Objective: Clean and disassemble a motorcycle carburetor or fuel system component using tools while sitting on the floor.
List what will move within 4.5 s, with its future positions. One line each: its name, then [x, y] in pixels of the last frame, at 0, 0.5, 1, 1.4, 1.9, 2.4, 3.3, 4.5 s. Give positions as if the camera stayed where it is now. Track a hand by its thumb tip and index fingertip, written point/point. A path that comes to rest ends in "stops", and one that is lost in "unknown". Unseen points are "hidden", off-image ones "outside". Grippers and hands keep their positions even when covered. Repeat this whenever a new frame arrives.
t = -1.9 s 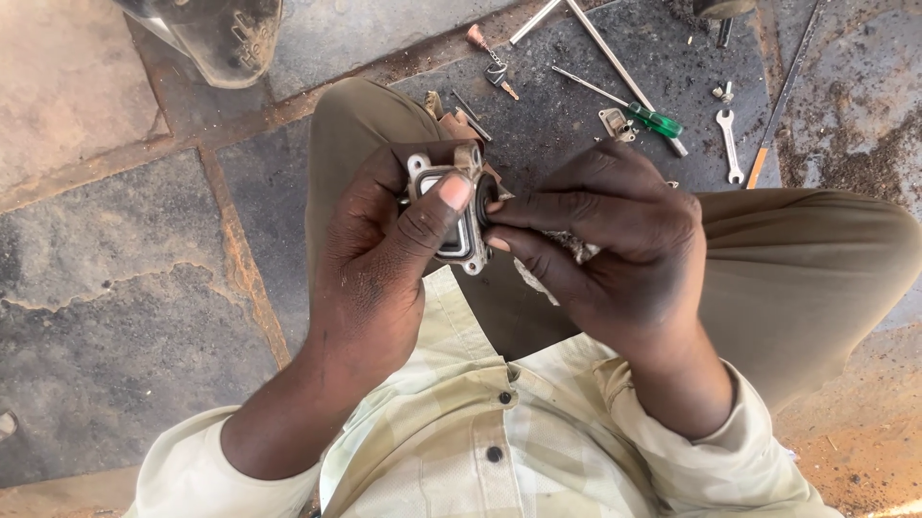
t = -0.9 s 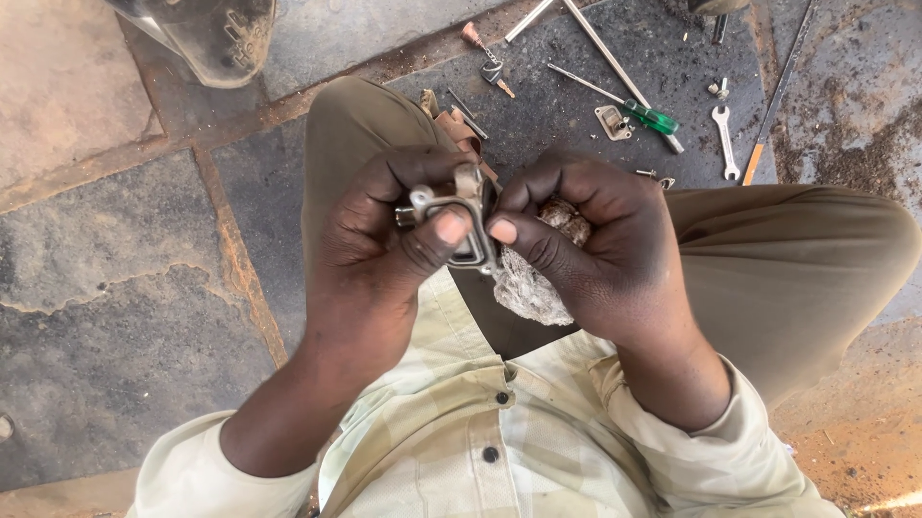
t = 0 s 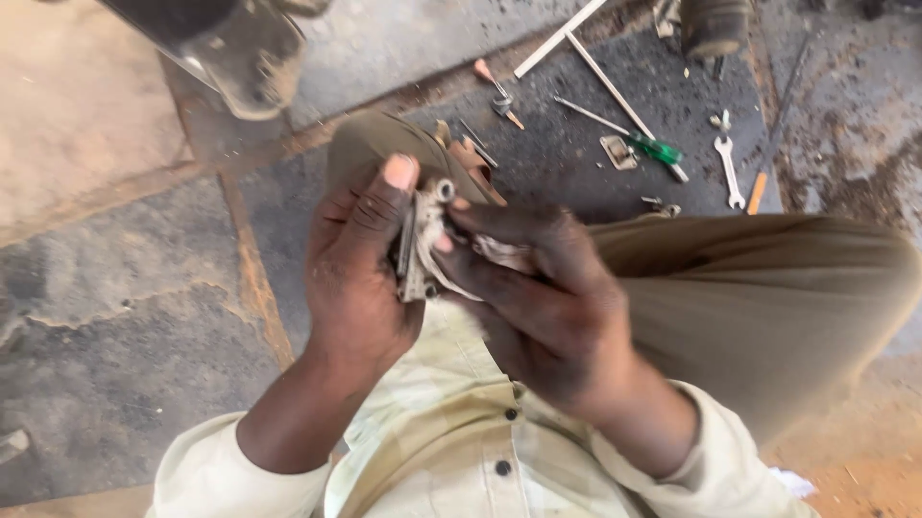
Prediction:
metal fuel valve housing with diaphragm: [424, 240] [440, 261] [439, 255] [440, 259] [449, 258] [474, 317] [466, 245] [450, 257]
white cotton rag: [468, 259] [515, 284] [531, 271] [461, 258] [470, 249] [535, 364] [647, 277] [525, 325]
left hand: [386, 168]/[424, 180] [420, 189]/[448, 209] [407, 191]/[437, 214] [422, 189]/[444, 215] [436, 196]/[450, 221] [502, 351]/[484, 284] [452, 164]/[492, 166] [422, 199]/[448, 217]
right hand: [437, 295]/[444, 243] [517, 264]/[524, 246] [471, 280]/[496, 243] [467, 279]/[475, 252] [468, 267]/[483, 250] [496, 285]/[496, 290] [625, 275]/[648, 275] [535, 305]/[514, 269]

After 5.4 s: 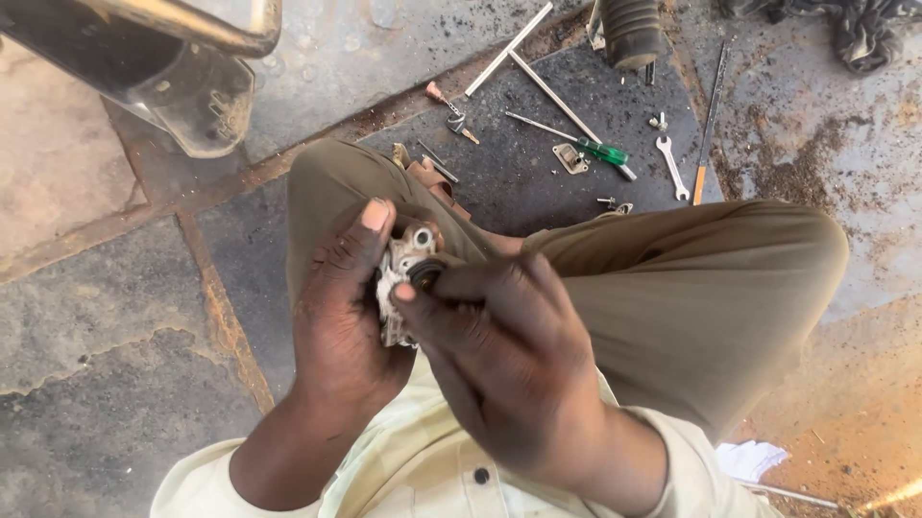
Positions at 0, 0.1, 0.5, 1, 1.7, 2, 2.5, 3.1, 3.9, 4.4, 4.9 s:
metal fuel valve housing with diaphragm: [409, 281] [408, 292] [419, 321] [426, 306] [389, 324] [368, 317] [372, 264] [335, 212] [346, 228] [329, 235] [296, 281]
white cotton rag: [389, 292] [395, 311] [513, 274] [495, 350] [519, 346] [384, 307] [505, 302] [458, 194] [484, 185] stops
green-handled screwdriver: [581, 141] [581, 141] [581, 141] [581, 141] [581, 141] [581, 141] [581, 141] [581, 141] [553, 127] [480, 138] [420, 202]
left hand: [365, 214]/[408, 223] [360, 218]/[411, 231] [371, 235]/[423, 251] [345, 225]/[396, 263] [236, 270]/[383, 276] [186, 270]/[345, 244] [266, 164]/[369, 197] [303, 148]/[354, 147] [322, 164]/[349, 191] [268, 162]/[324, 193] [185, 213]/[289, 282]
right hand: [429, 334]/[420, 291] [438, 355]/[414, 309] [517, 292]/[530, 283] [495, 317]/[498, 292] [504, 324]/[517, 301] [429, 368]/[375, 327] [507, 267]/[510, 238] [477, 163]/[472, 154] [576, 132]/[573, 133] [540, 149]/[519, 153] [478, 236]/[495, 224]

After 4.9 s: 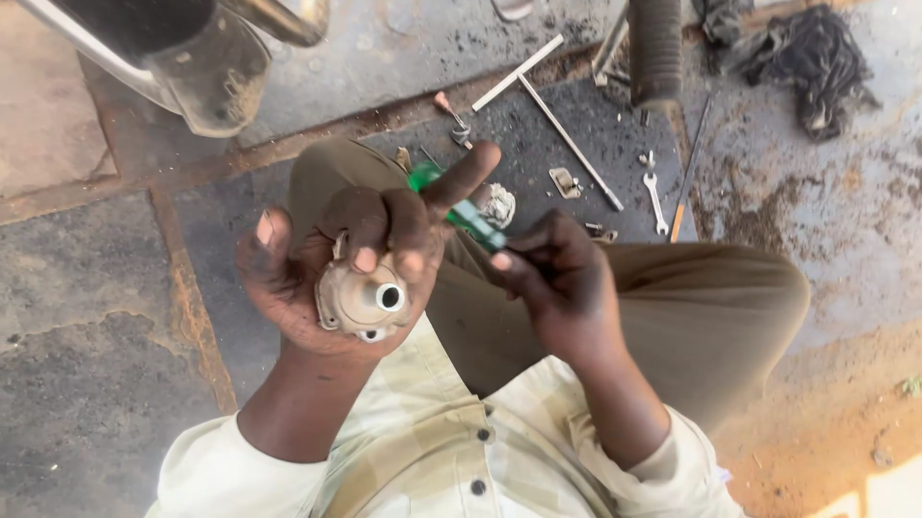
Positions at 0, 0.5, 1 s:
metal fuel valve housing with diaphragm: [363, 295] [391, 266] [437, 146]
green-handled screwdriver: [478, 227] [527, 242] [489, 192]
left hand: [261, 215]/[357, 295] [306, 199]/[382, 239] [392, 116]/[421, 118]
right hand: [499, 263]/[517, 253] [489, 249]/[504, 259] [479, 194]/[503, 218]

